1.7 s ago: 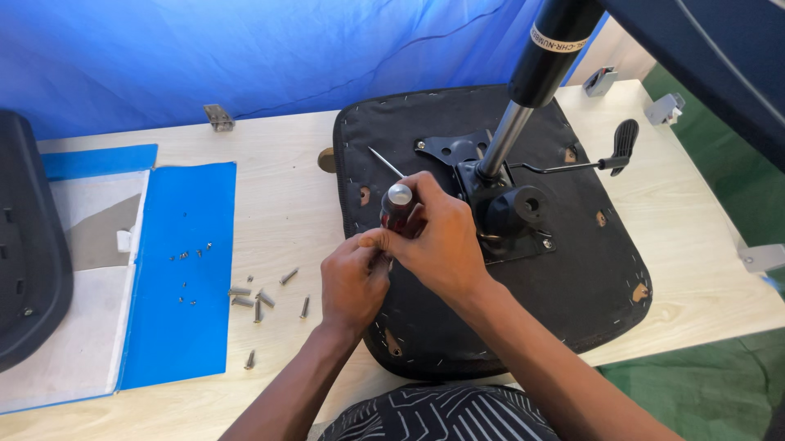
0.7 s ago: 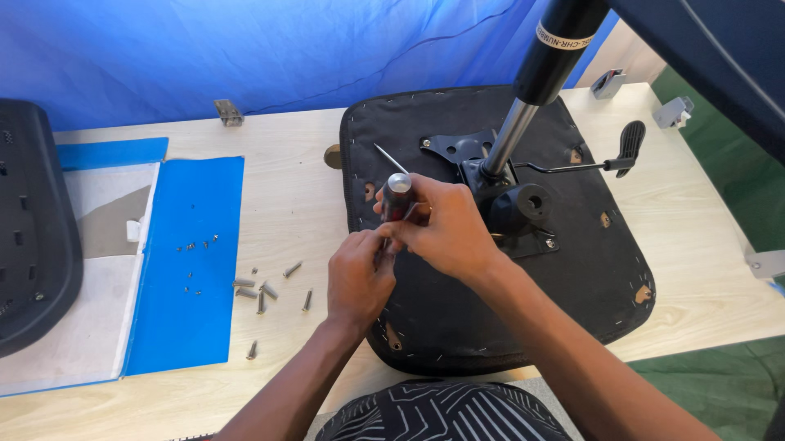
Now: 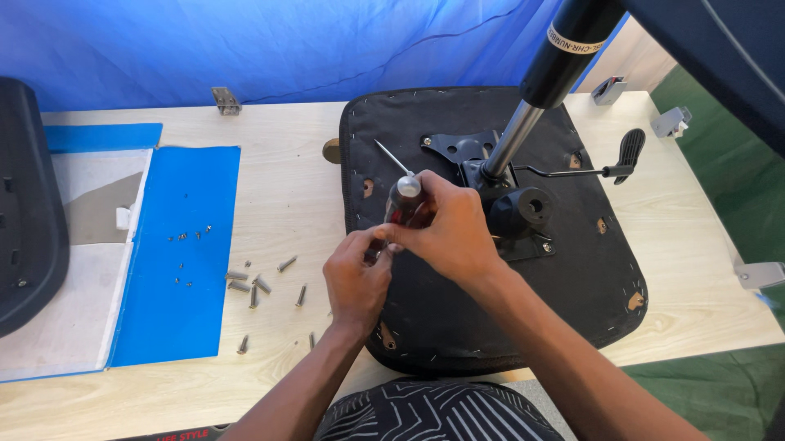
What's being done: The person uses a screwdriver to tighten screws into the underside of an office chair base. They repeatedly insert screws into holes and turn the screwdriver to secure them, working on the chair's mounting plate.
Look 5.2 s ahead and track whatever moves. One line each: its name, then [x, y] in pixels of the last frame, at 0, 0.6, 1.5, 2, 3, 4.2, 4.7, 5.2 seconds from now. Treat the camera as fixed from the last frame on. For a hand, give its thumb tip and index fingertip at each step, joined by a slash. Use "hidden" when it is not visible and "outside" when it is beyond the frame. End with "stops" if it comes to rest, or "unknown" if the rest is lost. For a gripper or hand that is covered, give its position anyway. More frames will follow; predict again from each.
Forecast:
red and black screwdriver with silver cap: [396, 214] [396, 212] [391, 222] [383, 205] [389, 216] stops
left hand: [394, 245]/[390, 232] [386, 248]/[390, 239] [384, 250]/[384, 243] [387, 244]/[384, 243] [385, 247]/[384, 246] stops
right hand: [382, 230]/[402, 207] [383, 234]/[382, 207] [370, 238]/[393, 211] [379, 229]/[382, 197] [372, 240]/[384, 210] [375, 237]/[389, 207] stops

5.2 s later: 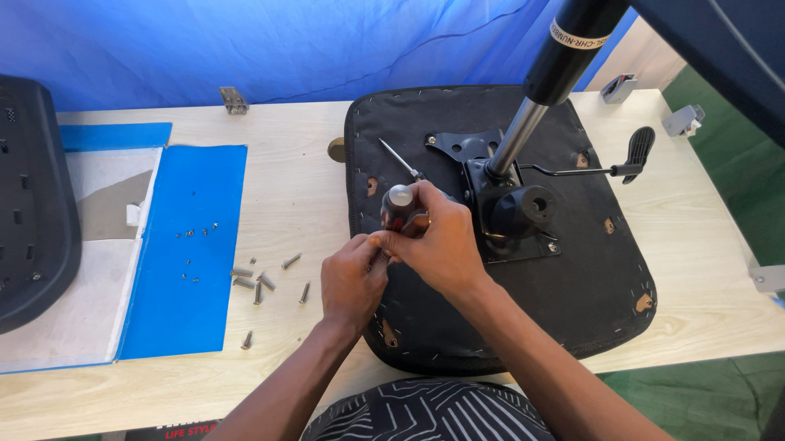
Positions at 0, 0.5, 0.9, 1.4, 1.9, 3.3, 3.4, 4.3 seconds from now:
right hand: [377, 236]/[395, 210] [379, 231]/[389, 202] [374, 237]/[380, 211] [375, 244]/[392, 216] [395, 234]/[381, 208] [375, 248]/[386, 221] [378, 247]/[381, 215] [378, 243]/[375, 222]

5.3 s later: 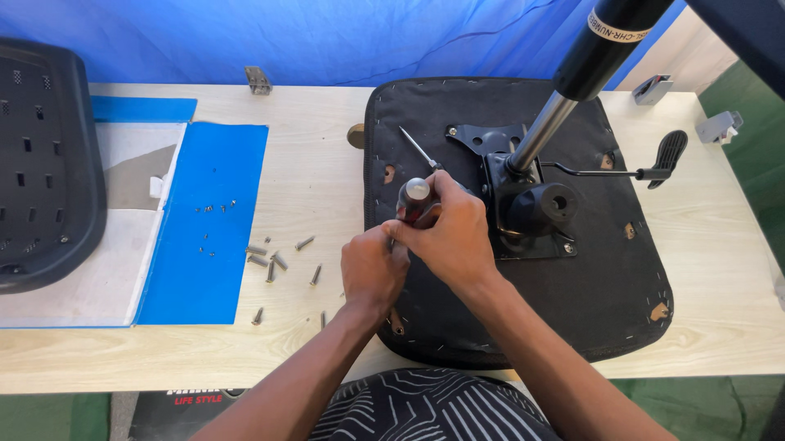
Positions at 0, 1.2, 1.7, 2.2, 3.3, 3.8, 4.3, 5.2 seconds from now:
red and black screwdriver with silver cap: [407, 214] [405, 212] [413, 216] [408, 217] [417, 208] [415, 211] [406, 201] [423, 200]
left hand: [400, 233]/[402, 238] [399, 241]/[404, 241] [397, 244]/[404, 238] [399, 244]/[402, 240] [409, 239]/[407, 232] [402, 231]/[400, 227] [404, 237]/[401, 220] [408, 222]/[401, 234]
right hand: [388, 226]/[415, 203] [395, 229]/[406, 207] [388, 228]/[418, 213] [402, 236]/[396, 215] [400, 224]/[414, 204] [383, 222]/[406, 206] [399, 225]/[404, 206] [398, 216]/[431, 195]

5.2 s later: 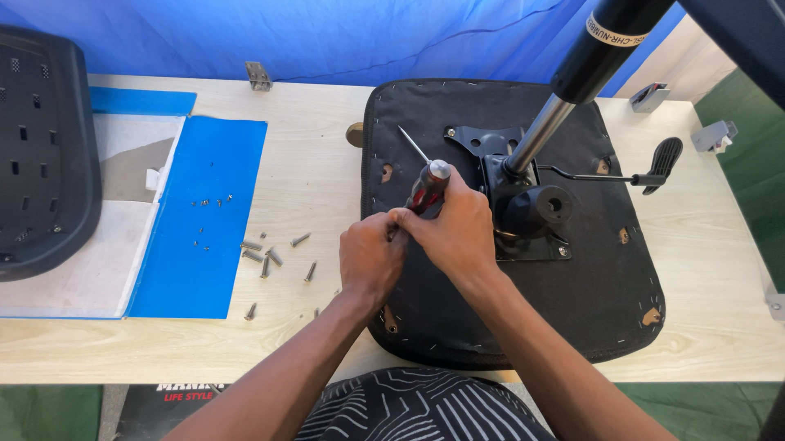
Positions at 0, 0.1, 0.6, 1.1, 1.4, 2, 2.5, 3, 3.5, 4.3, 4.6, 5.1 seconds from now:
red and black screwdriver with silver cap: [421, 198] [419, 198] [422, 200] [411, 205] [412, 209] [401, 196] [402, 206] [403, 208] [398, 206] [403, 196] [410, 209] [408, 207]
left hand: [405, 221]/[398, 233] [403, 222]/[400, 231] [409, 231]/[406, 225] [403, 238]/[399, 246] [398, 235]/[404, 236] [395, 229]/[401, 228] [397, 234]/[405, 231] [389, 228]/[391, 217] [388, 235]/[387, 238] [387, 232]/[393, 233] [389, 238]/[388, 235] [388, 241]/[390, 240]
right hand: [395, 214]/[428, 193] [391, 218]/[421, 194] [404, 218]/[416, 197] [394, 230]/[399, 194] [392, 224]/[410, 205] [389, 218]/[398, 191] [384, 222]/[398, 185] [393, 222]/[399, 201] [389, 225]/[389, 193] [385, 221]/[387, 198] [384, 227]/[402, 213] [386, 230]/[396, 199]

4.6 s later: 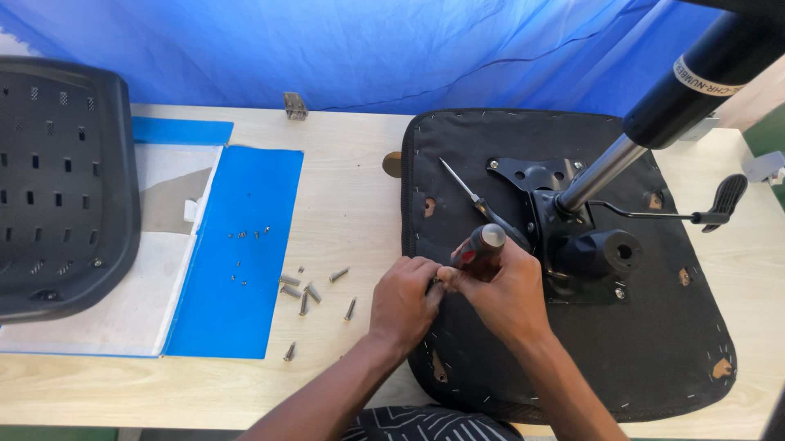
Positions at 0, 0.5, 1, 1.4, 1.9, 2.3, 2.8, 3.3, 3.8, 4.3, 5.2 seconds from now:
red and black screwdriver with silver cap: [470, 255] [469, 254] [469, 260] [458, 254] [462, 266] [459, 269] [453, 248] [468, 264] [470, 250] [462, 251] [468, 250]
left hand: [443, 282]/[441, 278] [440, 283]/[441, 282] [449, 282]/[449, 277] [439, 283]/[441, 284] [440, 284]/[436, 289] [446, 293]/[442, 294] [441, 290]/[443, 289] [442, 285]/[444, 284] [443, 285]/[444, 285] [439, 285]/[440, 291] [446, 288]/[444, 283]
right hand: [442, 274]/[460, 258] [446, 278]/[455, 245] [440, 275]/[462, 250] [448, 274]/[457, 244] [434, 281]/[460, 262] [440, 283]/[458, 260] [440, 273]/[447, 247] [443, 269]/[473, 253] [445, 264]/[462, 245] [441, 276]/[449, 247] [438, 264]/[471, 258]

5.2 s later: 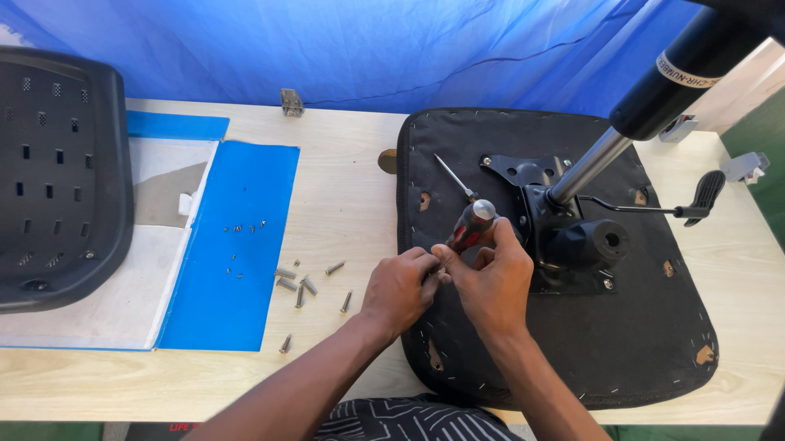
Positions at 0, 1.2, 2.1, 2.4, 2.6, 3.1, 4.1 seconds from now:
right hand: [435, 247]/[467, 241] [443, 253]/[449, 226] [436, 255]/[447, 227] [447, 248]/[458, 228] [440, 249]/[469, 230] [443, 254]/[448, 224] [442, 253]/[460, 237]

